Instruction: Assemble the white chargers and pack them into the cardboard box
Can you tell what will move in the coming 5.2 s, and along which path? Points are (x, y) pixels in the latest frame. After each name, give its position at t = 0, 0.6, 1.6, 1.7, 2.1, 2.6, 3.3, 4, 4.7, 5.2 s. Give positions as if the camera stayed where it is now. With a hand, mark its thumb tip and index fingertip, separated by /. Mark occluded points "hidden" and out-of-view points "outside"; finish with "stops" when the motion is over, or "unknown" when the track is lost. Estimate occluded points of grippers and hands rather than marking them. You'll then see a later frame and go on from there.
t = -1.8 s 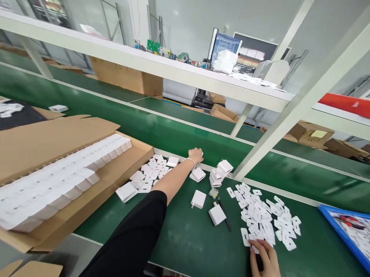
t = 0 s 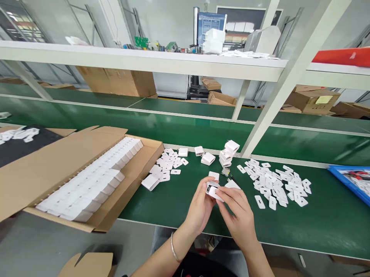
white charger: (213, 189) (214, 192) (211, 199) (211, 200) (210, 200) (208, 202) (211, 201) (207, 197) (155, 180) (123, 168)
white slotted end cap: (216, 193) (212, 199) (210, 204) (210, 205) (210, 203) (207, 204) (209, 208) hidden hidden hidden
left hand: (206, 180)/(214, 179) (209, 188)/(213, 176) (203, 197)/(213, 193) (204, 198)/(212, 195) (204, 195)/(211, 196) (201, 196)/(208, 198) (203, 198)/(209, 189) (211, 204)/(205, 187) (130, 166)/(130, 163) (182, 143)/(183, 138)
right hand: (222, 198)/(214, 191) (220, 199)/(219, 184) (209, 200)/(211, 195) (210, 200)/(210, 194) (213, 195)/(208, 198) (209, 199)/(206, 200) (207, 205)/(211, 195) (205, 204)/(206, 192) (245, 196)/(245, 194) (253, 202)/(257, 197)

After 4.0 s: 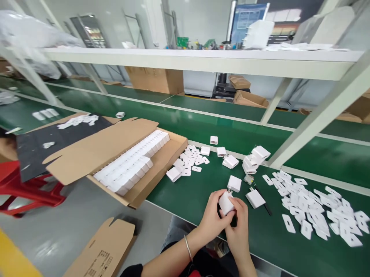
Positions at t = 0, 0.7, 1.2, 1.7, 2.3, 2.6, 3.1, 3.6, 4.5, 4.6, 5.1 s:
white charger: (226, 203) (180, 174) (154, 158) stops
white charger: (214, 140) (214, 140) (214, 140) (270, 147) (347, 124) (285, 141) (250, 143) (219, 162) (221, 174) (222, 174) (225, 175)
white slotted end cap: (288, 223) (288, 223) (288, 223) (283, 228) (281, 230) (279, 233) (287, 227) stops
black tweezers: (264, 202) (264, 202) (264, 202) (264, 202) (264, 202) (264, 202) (264, 202) (258, 194) (246, 176) (247, 177) (247, 182)
left hand: (231, 211)/(226, 192) (159, 158)/(159, 155) (207, 143)/(208, 138) (256, 152)/(258, 149) (246, 133)/(250, 136) (243, 139)/(247, 146) (224, 146)/(231, 156) (219, 158)/(222, 175) (225, 167)/(227, 186) stops
right hand: (225, 210)/(228, 198) (272, 213)/(271, 211) (281, 223)/(286, 218) (278, 226)/(280, 223) (285, 227)/(282, 230) (279, 230)/(282, 226) (283, 218)/(282, 213) (274, 200)/(273, 200) (240, 175)/(236, 176) (238, 177)/(234, 177) (236, 182)/(231, 180)

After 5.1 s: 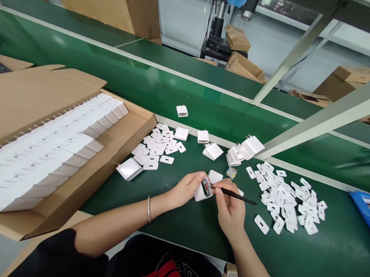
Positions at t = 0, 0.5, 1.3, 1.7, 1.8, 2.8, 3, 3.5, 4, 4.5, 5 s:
white charger: (203, 189) (202, 189) (203, 188) (203, 189) (203, 189) (203, 185) (204, 188) (207, 188) (203, 181) (199, 182) (207, 203)
white charger: (182, 111) (182, 111) (182, 111) (182, 111) (182, 111) (182, 111) (182, 111) (224, 146) (274, 188) (219, 181) (219, 181)
black tweezers: (235, 195) (234, 196) (236, 193) (235, 195) (235, 195) (265, 192) (256, 206) (245, 200) stops
left hand: (208, 171)/(207, 187) (207, 170)/(207, 187) (207, 172)/(206, 187) (207, 172)/(206, 188) (207, 172)/(206, 188) (203, 168)/(203, 183) (203, 170)/(203, 185) (209, 171)/(204, 186) (204, 161)/(203, 182) (196, 161)/(200, 178) (198, 188)/(206, 195)
right hand: (218, 189)/(213, 187) (218, 189)/(212, 185) (220, 188)/(215, 187) (219, 188)/(213, 187) (219, 189)/(213, 187) (249, 185)/(244, 180) (258, 197)/(248, 191) (282, 148)/(289, 147) (274, 194)/(271, 181) (259, 205)/(257, 193) (262, 228)/(263, 228)

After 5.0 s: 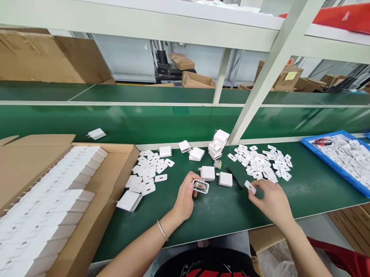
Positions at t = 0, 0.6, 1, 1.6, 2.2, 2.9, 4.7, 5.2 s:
white charger: (200, 186) (199, 186) (197, 187) (206, 187) (208, 187) (209, 190) hidden hidden
white charger: (97, 134) (97, 134) (97, 134) (97, 134) (97, 134) (97, 134) (97, 134) (212, 129)
white slotted end cap: (250, 187) (202, 188) (197, 191) (206, 194) (208, 190) (207, 192) hidden hidden
left hand: (191, 180)/(201, 185) (192, 186)/(200, 183) (191, 186)/(198, 182) (204, 189)/(212, 184) (203, 182)/(213, 183) (204, 185)/(213, 186) (103, 178)/(99, 176) (112, 172)/(103, 172)
right hand: (250, 189)/(251, 189) (205, 189)/(198, 180) (204, 186)/(200, 175) (210, 187)/(207, 180) (212, 183)/(209, 183) (211, 186)/(209, 185) (257, 185)/(257, 183) (248, 139)/(253, 132)

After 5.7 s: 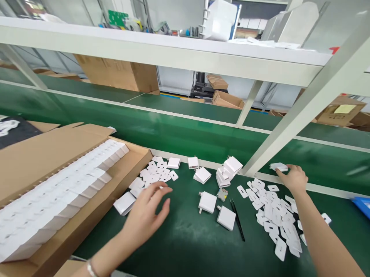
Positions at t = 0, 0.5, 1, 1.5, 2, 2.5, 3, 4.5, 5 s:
white charger: (279, 167) (219, 234) (208, 204) (206, 203) (208, 210) (206, 207) (204, 201) (206, 206) (208, 207)
white slotted end cap: hidden hidden (264, 203) (262, 201) (227, 212) (200, 210) (199, 209) (202, 215) (204, 216)
left hand: (166, 196)/(172, 190) (219, 234)/(220, 215) (201, 209)/(205, 200) (197, 207)/(202, 200) (198, 212)/(206, 207) (196, 209)/(203, 203) (193, 207)/(204, 199) (196, 211)/(207, 204) (195, 210)/(208, 205)
right hand: (276, 164)/(284, 166) (228, 248)/(221, 220) (257, 199)/(260, 197) (253, 196)/(258, 196) (230, 216)/(225, 205) (206, 213)/(200, 199) (203, 204)/(203, 196) (204, 212)/(205, 199) (206, 211)/(208, 200)

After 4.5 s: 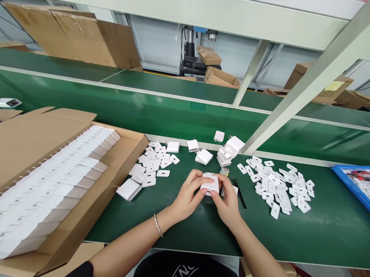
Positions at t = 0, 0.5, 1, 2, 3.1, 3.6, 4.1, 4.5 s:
white charger: (219, 136) (219, 136) (219, 136) (219, 136) (232, 191) (218, 190) hidden hidden
left hand: (205, 188)/(213, 181) (204, 187)/(214, 183) (205, 193)/(214, 182) (202, 179)/(205, 172) (205, 183)/(206, 175) (203, 187)/(205, 172) (208, 196)/(207, 173) (203, 206)/(206, 175)
right hand: (212, 188)/(212, 177) (214, 188)/(214, 178) (211, 189)/(213, 182) (249, 170)/(246, 165) (235, 199)/(233, 184) (205, 186)/(206, 176) (209, 196)/(209, 173) (206, 202)/(208, 180)

